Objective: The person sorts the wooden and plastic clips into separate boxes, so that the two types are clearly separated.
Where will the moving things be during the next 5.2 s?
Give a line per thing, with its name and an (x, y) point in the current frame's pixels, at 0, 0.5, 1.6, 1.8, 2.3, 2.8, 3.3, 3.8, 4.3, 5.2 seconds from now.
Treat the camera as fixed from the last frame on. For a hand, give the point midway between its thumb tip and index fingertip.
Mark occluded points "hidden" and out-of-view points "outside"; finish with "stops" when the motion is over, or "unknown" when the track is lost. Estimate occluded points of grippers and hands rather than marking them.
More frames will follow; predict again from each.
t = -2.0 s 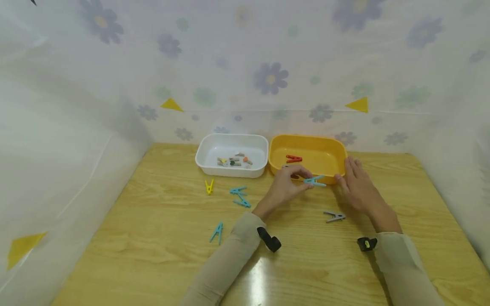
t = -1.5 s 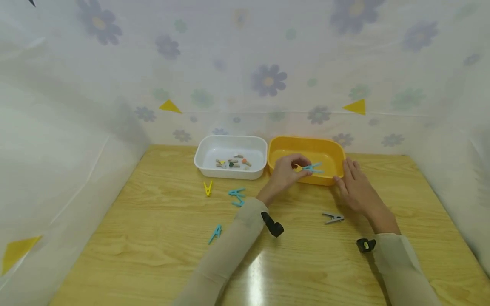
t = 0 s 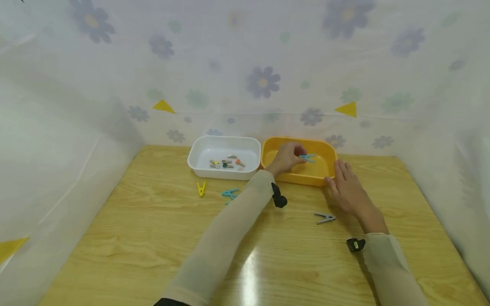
grey plastic clip: (325, 218) (325, 218) (325, 218) (325, 218) (325, 218) (325, 218) (325, 218) (325, 218) (326, 217) (317, 208)
left hand: (310, 158) (309, 159) (308, 173) (308, 181) (309, 192) (313, 198) (322, 209) (328, 217) (326, 219) (318, 208)

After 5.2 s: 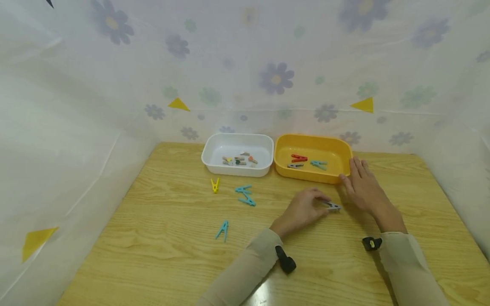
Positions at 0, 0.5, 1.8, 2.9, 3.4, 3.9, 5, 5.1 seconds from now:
grey plastic clip: (332, 207) (325, 193) (316, 162) (315, 169) hidden hidden (309, 169) (309, 169)
left hand: (332, 207) (325, 193) (317, 163) (318, 164) (320, 163) (319, 163) (286, 179) (281, 179)

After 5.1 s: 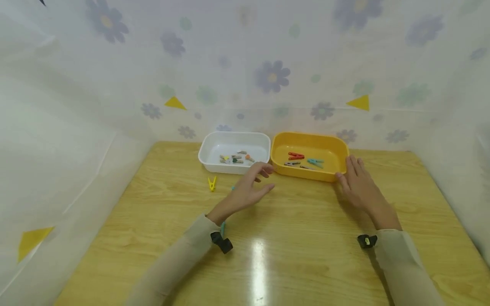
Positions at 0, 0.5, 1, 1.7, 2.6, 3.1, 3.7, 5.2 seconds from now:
light blue plastic clip: (223, 229) (223, 229) (223, 229) (222, 226) (225, 220) (230, 212) (236, 202) (258, 165)
left hand: (277, 177) (252, 184) (235, 200) (227, 222) (225, 223) (230, 215) (235, 204) (257, 167)

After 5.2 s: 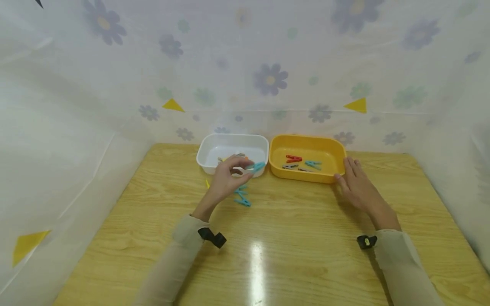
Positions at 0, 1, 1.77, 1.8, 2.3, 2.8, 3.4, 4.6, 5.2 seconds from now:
light blue plastic clip: (256, 167) (286, 159) (301, 160) (302, 160) (306, 161) (308, 163) stops
left hand: (255, 169) (286, 161) (302, 160) (302, 160) (306, 160) (308, 162) (313, 163) (292, 174) (257, 180)

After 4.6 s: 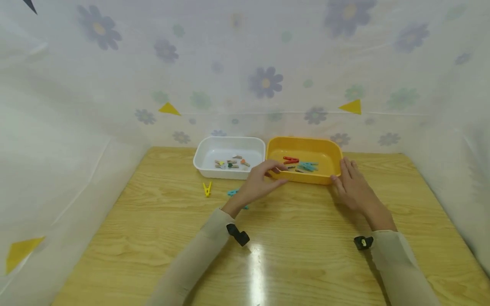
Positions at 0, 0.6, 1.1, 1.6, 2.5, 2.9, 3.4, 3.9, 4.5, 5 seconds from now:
yellow plastic clip: (207, 190) (207, 190) (207, 190) (207, 190) (207, 188) (209, 189) (208, 188) (206, 186) (211, 184) (221, 187)
left hand: (289, 175) (254, 182) (228, 185) (212, 184) (210, 189) (211, 189) (212, 186) (214, 186) (217, 184) (227, 188)

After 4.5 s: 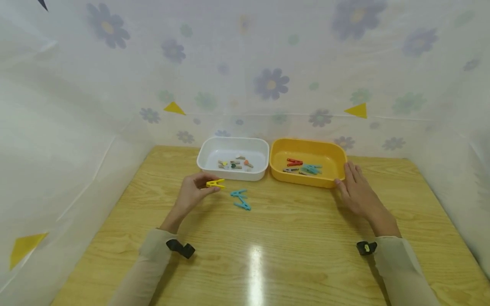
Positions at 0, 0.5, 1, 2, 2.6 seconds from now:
yellow plastic clip: (215, 184) (225, 187) (235, 187) (267, 162) (285, 159)
left hand: (221, 184) (231, 188) (243, 189) (274, 163) (288, 159)

